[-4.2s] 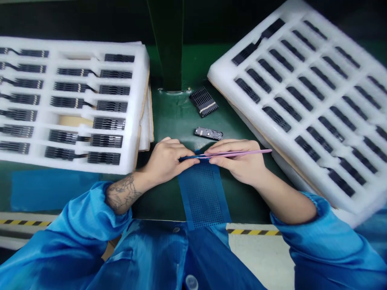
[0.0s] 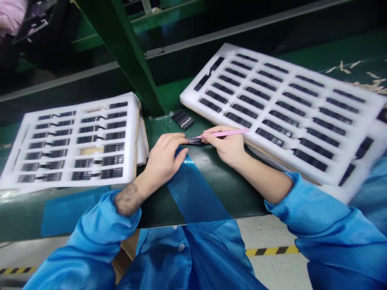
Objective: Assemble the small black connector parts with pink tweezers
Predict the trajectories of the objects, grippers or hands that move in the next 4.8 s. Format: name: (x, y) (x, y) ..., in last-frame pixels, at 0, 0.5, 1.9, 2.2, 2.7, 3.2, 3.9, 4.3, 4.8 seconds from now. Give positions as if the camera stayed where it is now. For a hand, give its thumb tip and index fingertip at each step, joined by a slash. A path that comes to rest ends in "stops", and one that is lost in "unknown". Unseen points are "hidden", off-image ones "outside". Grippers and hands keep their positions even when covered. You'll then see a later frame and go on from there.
pink tweezers: (226, 134) (226, 133) (216, 137) (201, 153) (207, 145) (207, 150) stops
blue plastic film sheet: (197, 196) (197, 196) (197, 196) (197, 196) (194, 191) (196, 188) stops
thin stack of black connector parts: (195, 141) (185, 146) (184, 149) (182, 151) (173, 141) stops
left hand: (183, 155)/(186, 149) (182, 153)/(182, 149) (183, 156)/(182, 156) (183, 156)/(183, 153) (182, 165)/(181, 153) (183, 166)/(181, 161) stops
right hand: (200, 135)/(202, 135) (200, 135)/(202, 136) (196, 140)/(198, 141) (190, 156)/(189, 156) (199, 145)/(192, 141) (190, 162)/(190, 154) (189, 160)/(190, 158) stops

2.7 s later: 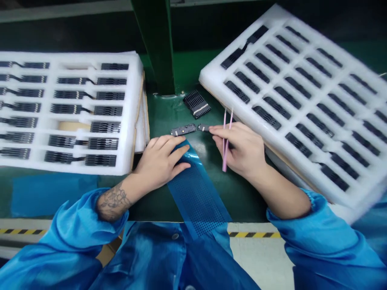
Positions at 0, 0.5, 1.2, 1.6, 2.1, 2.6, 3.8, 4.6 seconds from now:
pink tweezers: (226, 142) (227, 148) (225, 150) (226, 149) (226, 149) (226, 149) (238, 132) (237, 131)
blue plastic film sheet: (197, 190) (199, 186) (199, 185) (200, 185) (200, 185) (202, 184) (206, 193) (206, 193)
thin stack of black connector parts: (183, 130) (183, 130) (183, 130) (183, 130) (183, 130) (183, 130) (196, 138) (197, 137)
left hand: (188, 159)/(189, 146) (189, 161)/(187, 154) (190, 160)/(187, 156) (190, 160)/(187, 156) (190, 159)/(187, 156) (190, 159)/(187, 156) (192, 163)/(197, 141) (192, 163)/(198, 142)
right hand: (215, 141)/(207, 133) (203, 160)/(202, 150) (200, 157)/(201, 154) (200, 157)/(201, 154) (200, 157)/(202, 154) (200, 157)/(202, 154) (210, 132)/(213, 133) (210, 131)/(213, 134)

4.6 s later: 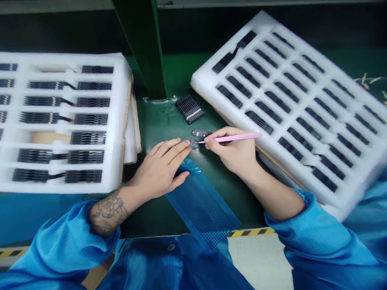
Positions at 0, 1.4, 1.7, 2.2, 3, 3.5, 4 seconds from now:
pink tweezers: (232, 138) (234, 138) (224, 146) (226, 149) (234, 154) (224, 153) (223, 155)
blue plastic film sheet: (203, 203) (203, 203) (203, 203) (203, 203) (198, 196) (199, 193) (204, 192)
thin stack of black connector parts: (191, 145) (193, 144) (188, 145) (183, 144) (178, 136) stops
left hand: (186, 171)/(193, 150) (191, 168)/(194, 146) (188, 165)/(191, 149) (177, 153)/(180, 150) (184, 165)/(182, 150) (187, 171)/(186, 160) (191, 172)/(187, 160)
right hand: (204, 139)/(207, 141) (207, 137)/(210, 140) (204, 145)/(201, 139) (212, 145)/(208, 147) (215, 152)/(202, 139) (203, 162)/(201, 153) (197, 160)/(198, 159)

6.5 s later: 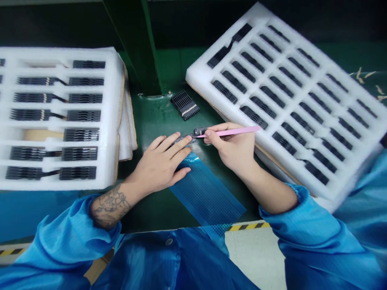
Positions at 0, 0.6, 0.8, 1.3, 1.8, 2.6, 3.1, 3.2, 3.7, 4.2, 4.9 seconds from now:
left hand: (188, 167)/(190, 150) (189, 166)/(191, 143) (189, 166)/(191, 143) (192, 164)/(193, 139) (197, 159)/(193, 139) (186, 147)/(187, 145) (185, 146)/(186, 149) stops
right hand: (206, 131)/(206, 132) (204, 131)/(205, 132) (204, 131)/(206, 132) (204, 131)/(205, 132) (205, 131)/(206, 132) (204, 137)/(207, 136) (202, 141)/(205, 140) stops

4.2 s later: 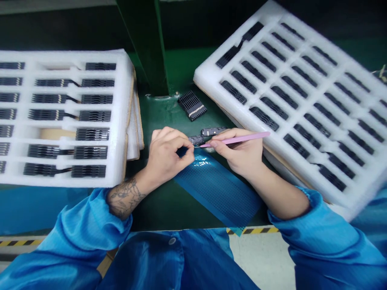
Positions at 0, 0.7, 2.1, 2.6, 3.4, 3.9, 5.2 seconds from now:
pink tweezers: (236, 140) (237, 140) (237, 133) (238, 134) (230, 141) (226, 138) (222, 151)
thin stack of black connector parts: (197, 140) (197, 140) (194, 141) (193, 140) (187, 138) (178, 137) (178, 137)
left hand: (191, 146)/(191, 150) (190, 146)/(191, 150) (192, 148)/(193, 146) (191, 148)/(197, 141) (183, 144)/(186, 142) (186, 169)/(182, 152) (189, 167)/(183, 162)
right hand: (209, 141)/(212, 141) (210, 141)/(212, 140) (211, 132)/(213, 133) (213, 130)/(215, 132) (218, 141)/(215, 142) (218, 139)/(214, 137) (198, 160)/(199, 155)

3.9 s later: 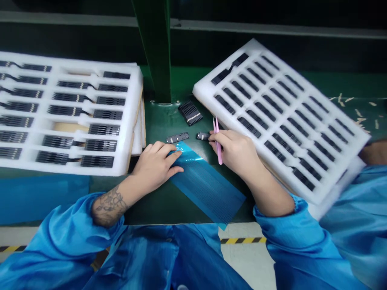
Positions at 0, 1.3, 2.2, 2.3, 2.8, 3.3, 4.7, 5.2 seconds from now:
pink tweezers: (218, 142) (214, 151) (213, 151) (215, 150) (224, 138) (226, 139) (219, 142) (200, 155)
thin stack of black connector parts: (178, 138) (178, 138) (178, 138) (178, 138) (179, 139) (186, 149) stops
left hand: (182, 168)/(180, 152) (185, 165)/(180, 161) (186, 165)/(180, 161) (186, 166)/(180, 160) (181, 148)/(184, 141) (184, 159)/(187, 155) (183, 159)/(190, 152) (184, 158)/(184, 156)
right hand: (211, 142)/(208, 141) (194, 158)/(195, 155) (194, 158)/(196, 156) (196, 155)/(197, 153) (204, 137)/(207, 139) (204, 140)/(207, 141) (199, 142)/(203, 145) (191, 159)/(188, 155)

